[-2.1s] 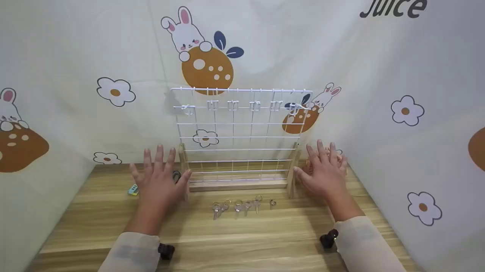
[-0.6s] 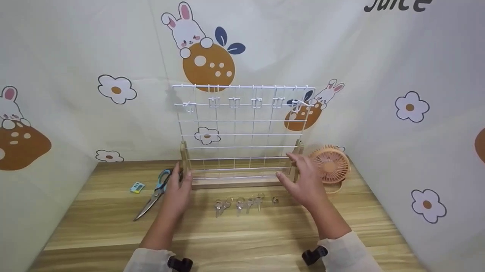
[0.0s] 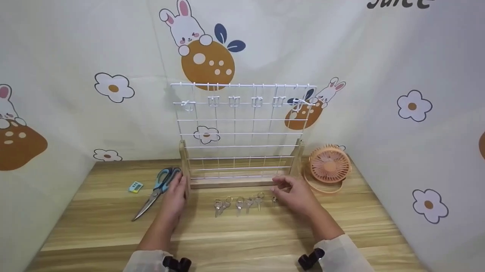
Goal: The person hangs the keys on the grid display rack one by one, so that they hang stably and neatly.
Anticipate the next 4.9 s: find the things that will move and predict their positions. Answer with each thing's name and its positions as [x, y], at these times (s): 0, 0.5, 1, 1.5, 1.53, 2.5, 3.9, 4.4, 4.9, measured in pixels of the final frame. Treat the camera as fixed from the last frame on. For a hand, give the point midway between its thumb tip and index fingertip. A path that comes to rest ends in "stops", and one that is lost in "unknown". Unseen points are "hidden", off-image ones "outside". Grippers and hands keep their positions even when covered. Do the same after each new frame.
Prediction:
small silver key with ring: [274, 199] [274, 201] [274, 202] [267, 193] [266, 192] [184, 113] [189, 111] stops
right hand: [269, 188] [271, 201] [271, 202] [264, 191] [262, 189] [183, 111] [258, 179] [259, 189] [259, 196]

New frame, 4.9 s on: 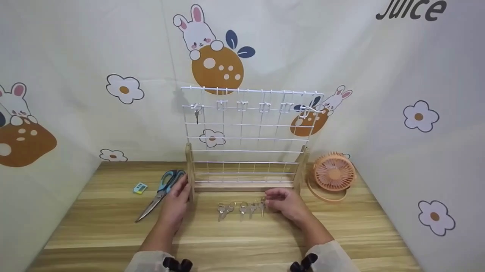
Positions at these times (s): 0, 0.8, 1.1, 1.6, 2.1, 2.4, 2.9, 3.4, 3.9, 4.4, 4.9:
brass-toned key with ring: [262, 206] [263, 206] [266, 200] [248, 172] [225, 127] [217, 118] [218, 118] [221, 114] stops
right hand: [263, 201] [263, 202] [265, 194] [251, 166] [228, 119] [220, 110] [221, 107] [227, 115] [247, 161] [257, 189] [254, 200]

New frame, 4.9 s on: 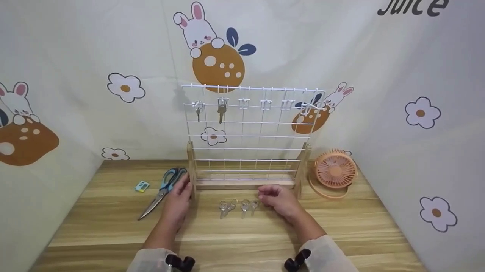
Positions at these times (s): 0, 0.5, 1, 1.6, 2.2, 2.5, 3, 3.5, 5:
silver key with ring: [254, 206] [254, 206] [259, 199] [265, 168] [251, 125] [243, 114] stops
right hand: [256, 197] [254, 202] [257, 194] [264, 163] [253, 117] [246, 106] [246, 107] [252, 146] [242, 202]

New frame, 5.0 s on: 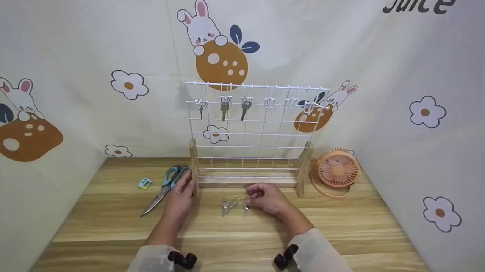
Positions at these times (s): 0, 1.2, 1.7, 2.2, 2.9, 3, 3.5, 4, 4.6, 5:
silver key with ring: [246, 206] [247, 206] [250, 182] [274, 143] [272, 113] [272, 113] [269, 110] stops
right hand: [244, 200] [243, 202] [250, 180] [273, 137] [274, 105] [274, 105] [270, 127] [247, 164] [234, 186] [232, 196]

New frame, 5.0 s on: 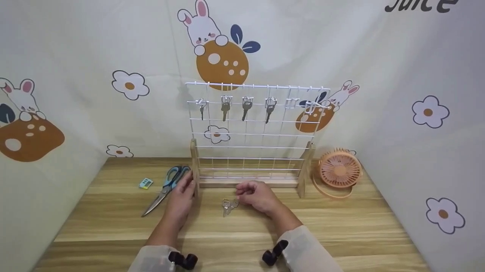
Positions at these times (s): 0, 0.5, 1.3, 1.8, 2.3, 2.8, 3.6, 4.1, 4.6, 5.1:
silver key with ring: [234, 203] [235, 202] [241, 186] [260, 158] [289, 120] [293, 109] stops
right hand: [233, 196] [232, 201] [238, 184] [260, 155] [291, 116] [295, 104] [284, 125] [243, 168] [225, 184] [221, 200]

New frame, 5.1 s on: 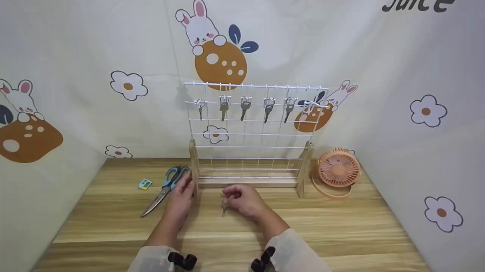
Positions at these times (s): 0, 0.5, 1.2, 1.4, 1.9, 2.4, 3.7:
silver key with ring: [224, 207] [225, 207] [226, 205] [230, 179] [277, 154] [324, 117] [309, 110]
right hand: [220, 200] [220, 204] [221, 197] [229, 179] [275, 147] [326, 109] [313, 146]

